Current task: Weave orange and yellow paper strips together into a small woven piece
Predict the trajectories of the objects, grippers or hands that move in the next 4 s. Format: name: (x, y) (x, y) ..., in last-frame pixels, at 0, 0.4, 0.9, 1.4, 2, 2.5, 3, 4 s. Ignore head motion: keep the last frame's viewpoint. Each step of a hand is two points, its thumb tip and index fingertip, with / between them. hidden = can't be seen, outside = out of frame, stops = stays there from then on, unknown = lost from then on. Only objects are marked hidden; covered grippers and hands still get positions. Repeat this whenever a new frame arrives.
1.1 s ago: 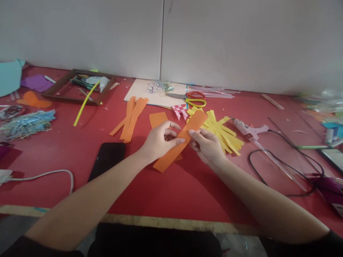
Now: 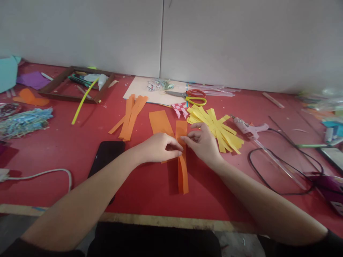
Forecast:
left hand: (179, 154)/(182, 152) (176, 154)/(174, 148) (176, 154)/(172, 143) (177, 153)/(177, 135) (182, 158)/(180, 136) (175, 148)/(178, 135) (174, 139)/(175, 133) (180, 150)/(182, 141)
right hand: (181, 136)/(190, 129) (181, 142)/(174, 138) (180, 143)/(174, 136) (180, 142)/(175, 135) (184, 138)/(181, 135) (181, 162)/(182, 142) (192, 180)/(181, 160) (191, 188)/(179, 169)

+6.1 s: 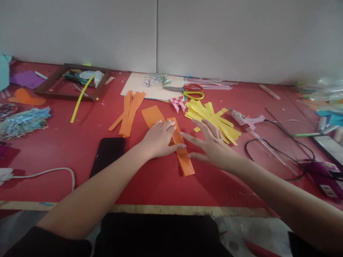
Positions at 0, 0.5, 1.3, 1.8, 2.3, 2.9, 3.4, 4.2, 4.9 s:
folded orange paper strip: (180, 145) (180, 145) (187, 150) (187, 151) (187, 171) (187, 174) (187, 173) (184, 153) (194, 173)
left hand: (188, 145)/(177, 127) (182, 158)/(178, 126) (177, 148)/(170, 115) (177, 128)/(170, 115) (183, 138)/(181, 128) (182, 136)/(180, 137) (182, 136)/(180, 137) (174, 119)/(172, 122) (183, 136)/(180, 138)
right hand: (189, 152)/(181, 135) (185, 160)/(180, 140) (179, 141)/(175, 131) (175, 142)/(178, 119) (184, 133)/(185, 135) (183, 133)/(184, 135) (183, 133)/(183, 136) (183, 137)/(184, 138) (183, 134)/(183, 137)

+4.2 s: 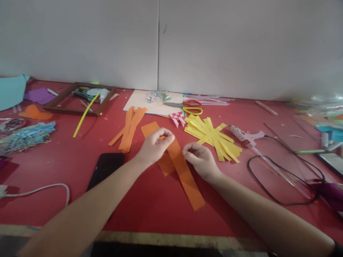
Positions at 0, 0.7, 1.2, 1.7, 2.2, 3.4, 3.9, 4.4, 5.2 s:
folded orange paper strip: (184, 171) (194, 194) (192, 191) (187, 167) (186, 166) (150, 130) (178, 163) (176, 169) (191, 193)
left hand: (173, 136)/(171, 138) (182, 153)/(180, 155) (181, 150)/(179, 152) (172, 133)/(168, 136) (185, 152)/(178, 150) (148, 113)/(144, 117) (187, 147)/(181, 143) (188, 152)/(176, 150) (182, 146)/(180, 146)
right hand: (183, 154)/(183, 154) (182, 151)/(183, 153) (183, 152)/(184, 153) (184, 152)/(187, 154) (185, 153)/(188, 156) (187, 155)/(190, 155) (189, 143)/(187, 147) (189, 147)/(181, 141) (184, 146)/(187, 147)

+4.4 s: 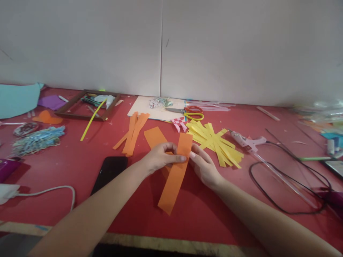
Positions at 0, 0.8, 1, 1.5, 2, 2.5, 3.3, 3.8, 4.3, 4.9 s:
folded orange paper strip: (177, 173) (192, 198) (193, 198) (193, 200) (184, 205) (195, 208) (197, 206) (190, 202) (190, 203) (193, 203)
left hand: (189, 157)/(178, 155) (183, 151)/(181, 151) (180, 153)/(180, 153) (182, 155)/(180, 157) (183, 156)/(180, 159) (184, 157)/(182, 161) (184, 154)/(181, 157) (180, 149)/(178, 154) stops
right hand: (189, 152)/(182, 146) (185, 151)/(188, 152) (186, 151)/(189, 153) (184, 153)/(185, 154) (184, 156)/(186, 158) (184, 157)/(186, 160) (186, 153)/(188, 155) stops

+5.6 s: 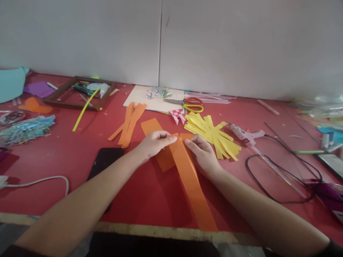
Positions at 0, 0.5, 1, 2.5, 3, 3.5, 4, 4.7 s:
folded orange paper strip: (191, 180) (192, 180) (184, 172) (179, 164) (180, 163) (183, 163) (180, 157) (185, 158)
left hand: (178, 137)/(171, 145) (177, 136)/(169, 144) (183, 143)/(174, 147) (179, 140)/(178, 140) (178, 140)/(177, 142) (179, 137)/(169, 147) (179, 142)/(180, 141) (184, 144)/(175, 150)
right hand: (186, 140)/(191, 144) (188, 138)/(193, 144) (189, 138)/(190, 142) (185, 142)/(182, 140) (185, 141)/(183, 139) (187, 139)/(183, 137) (185, 142)/(181, 141) (186, 139)/(182, 136)

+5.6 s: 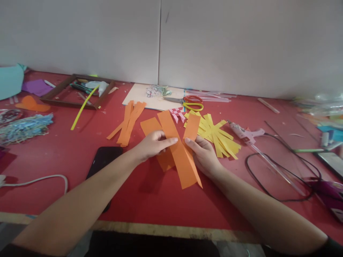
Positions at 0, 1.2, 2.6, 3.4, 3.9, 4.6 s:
folded orange paper strip: (182, 150) (180, 145) (176, 140) (178, 142) (179, 140) (179, 139)
left hand: (179, 139)/(171, 143) (180, 143)/(179, 145) (181, 144)/(173, 143) (182, 143)/(180, 142) (180, 140)/(178, 140) (181, 144)/(179, 145)
right hand: (186, 138)/(181, 135) (186, 139)/(184, 141) (183, 143)/(181, 143) (185, 142)/(180, 138) stops

